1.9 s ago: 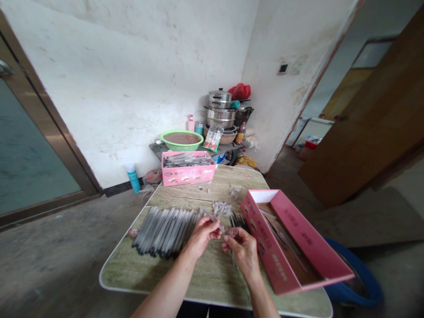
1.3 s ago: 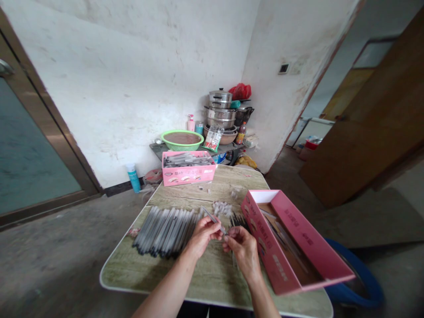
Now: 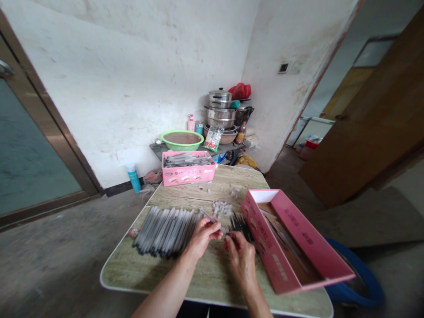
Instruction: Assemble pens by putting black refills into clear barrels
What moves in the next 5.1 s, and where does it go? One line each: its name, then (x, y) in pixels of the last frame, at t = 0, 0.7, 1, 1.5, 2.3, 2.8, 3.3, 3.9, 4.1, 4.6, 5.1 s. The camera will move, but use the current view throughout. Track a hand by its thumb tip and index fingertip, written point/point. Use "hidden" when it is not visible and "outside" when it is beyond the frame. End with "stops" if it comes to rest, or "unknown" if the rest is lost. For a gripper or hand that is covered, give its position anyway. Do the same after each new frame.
clear pen barrel with black refill: (215, 223) (214, 224) (215, 222) (215, 223) (215, 223) (216, 224) (217, 226) (234, 225) (234, 226) (225, 227) (225, 229)
left hand: (220, 224)/(218, 223) (220, 224)/(217, 225) (222, 226)/(220, 226) (222, 226)/(220, 226) (221, 226)/(220, 225) (222, 226)/(220, 226) (224, 229)/(222, 229) (218, 218)/(216, 214) (220, 218)/(216, 214) (211, 212)/(211, 207) (207, 213)/(207, 209)
right hand: (228, 237)/(225, 240) (228, 238)/(225, 241) (231, 234)/(229, 247) (234, 233)/(229, 248) (232, 234)/(229, 243) (230, 234)/(228, 241) (230, 235)/(226, 247) (242, 246)/(239, 246) (241, 246)/(238, 246) (236, 250)/(233, 249) (236, 250)/(233, 250)

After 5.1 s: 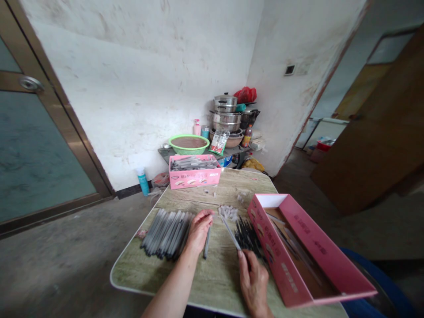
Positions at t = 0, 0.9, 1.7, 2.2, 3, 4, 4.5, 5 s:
clear pen barrel with black refill: (231, 233) (225, 236) (225, 236) (226, 236) (194, 240) hidden hidden hidden
clear pen barrel: hidden hidden hidden hidden hidden hidden (255, 224) (226, 237)
small translucent pen end plug: (212, 214) (213, 213) (217, 219) (218, 220) hidden hidden hidden hidden
left hand: (212, 216)/(213, 212) (211, 215)/(212, 211) (217, 218)/(218, 214) (218, 218)/(220, 215) (203, 214)/(205, 214) (228, 234)/(234, 229) (230, 235)/(235, 233) (226, 229)/(226, 234)
right hand: (241, 256)/(239, 255) (238, 258)/(235, 257) (236, 256)/(234, 252) (235, 250)/(237, 267) (237, 261)/(240, 280) unknown

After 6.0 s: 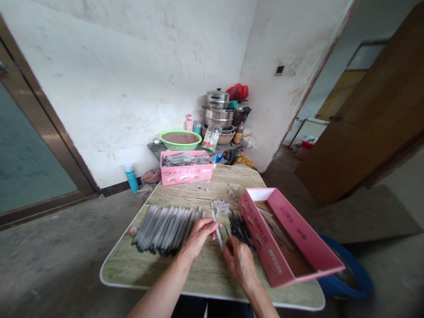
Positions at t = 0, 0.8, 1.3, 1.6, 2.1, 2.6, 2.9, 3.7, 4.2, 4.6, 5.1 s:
clear pen barrel: (217, 231) (231, 234) (247, 219) (240, 224) (233, 250) (226, 263) (216, 231) (222, 234) stops
black pen refill: (228, 237) (214, 229) (223, 260) (220, 263) (231, 240) (226, 261) hidden hidden hidden hidden hidden
left hand: (218, 223)/(221, 226) (210, 217)/(210, 214) (231, 247)/(228, 240) (230, 247)/(227, 241) (225, 228)/(222, 235) (226, 231)/(230, 241) (216, 226)/(218, 229) stops
right hand: (229, 245)/(227, 251) (234, 250)/(235, 268) (242, 225)/(239, 231) (237, 230)/(236, 240) (231, 230)/(231, 242) (226, 249)/(222, 260) (236, 248)/(230, 259) (241, 242)/(239, 240) (239, 248)/(236, 242) stops

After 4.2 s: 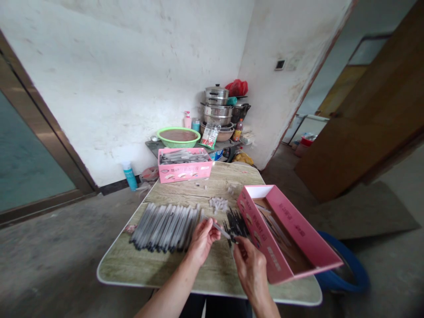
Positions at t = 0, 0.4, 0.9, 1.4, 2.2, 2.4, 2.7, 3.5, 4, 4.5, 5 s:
clear pen barrel: (221, 231) (222, 232) (223, 231) (223, 232) (223, 231) (223, 231) (223, 231) (223, 230) (231, 229) (229, 230) (222, 231)
small translucent pen end plug: hidden hidden hidden hidden hidden hidden hidden hidden hidden (214, 210) (204, 209)
left hand: (213, 220)/(216, 223) (214, 220)/(217, 223) (214, 221)/(217, 223) (214, 221)/(217, 223) (213, 221)/(217, 223) (214, 221)/(217, 223) (214, 221)/(217, 224) (218, 221)/(218, 216) (220, 210)/(220, 203) (213, 211)/(214, 210) (204, 207)/(208, 210)
right hand: (237, 245)/(233, 239) (236, 244)/(232, 239) (235, 243)/(232, 238) (236, 238)/(233, 250) (234, 238)/(232, 248) (234, 237)/(232, 249) (235, 238)/(233, 251) (231, 246)/(228, 255) (238, 250)/(233, 256) (237, 249)/(233, 261) (232, 252)/(229, 264)

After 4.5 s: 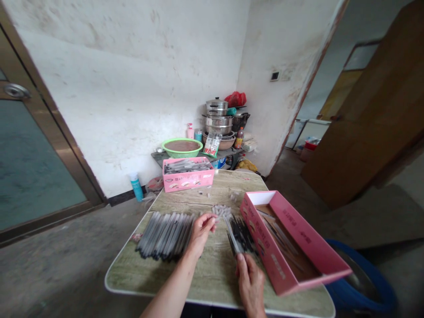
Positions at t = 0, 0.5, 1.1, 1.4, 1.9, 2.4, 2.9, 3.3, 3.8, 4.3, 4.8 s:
clear pen barrel: (232, 237) (224, 239) (220, 239) (220, 238) (222, 240) (209, 233) hidden hidden hidden hidden hidden
clear pen barrel: hidden hidden hidden hidden hidden hidden hidden hidden (278, 235) (271, 236) (262, 237)
small translucent pen end plug: (217, 217) (207, 217) (210, 220) (210, 219) (213, 222) hidden hidden hidden hidden hidden hidden
left hand: (215, 218)/(216, 217) (206, 214)/(211, 217) (209, 215)/(213, 218) (209, 217)/(214, 218) (212, 218)/(216, 219) (205, 210)/(205, 202) (186, 219)/(188, 214) (214, 229)/(219, 225) (222, 240)/(228, 238) (220, 239)/(227, 238) (234, 249)/(231, 234)
right hand: (240, 257)/(237, 270) (235, 259)/(233, 273) (233, 260)/(231, 274) (232, 259)/(230, 270) (235, 258)/(237, 275) (234, 257)/(237, 275) (231, 258)/(239, 275) (244, 253)/(250, 272) (287, 242)/(285, 242) unknown

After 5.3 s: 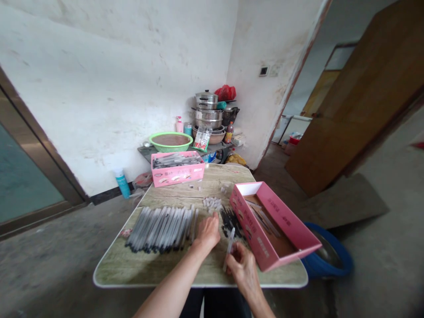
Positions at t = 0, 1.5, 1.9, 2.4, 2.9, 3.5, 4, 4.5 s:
clear pen barrel: (229, 247) (211, 295) (212, 297) (236, 248) (236, 220) (229, 224) (215, 237) (208, 248)
black pen refill: hidden hidden (221, 236) (212, 249) (204, 247) (209, 240) (211, 240) hidden
right hand: (229, 255)/(232, 259) (209, 317)/(212, 309) (210, 317)/(214, 310) (233, 252)/(237, 256) (232, 223)/(234, 227) (227, 225)/(227, 231) (214, 235)/(215, 241) (207, 247)/(207, 253)

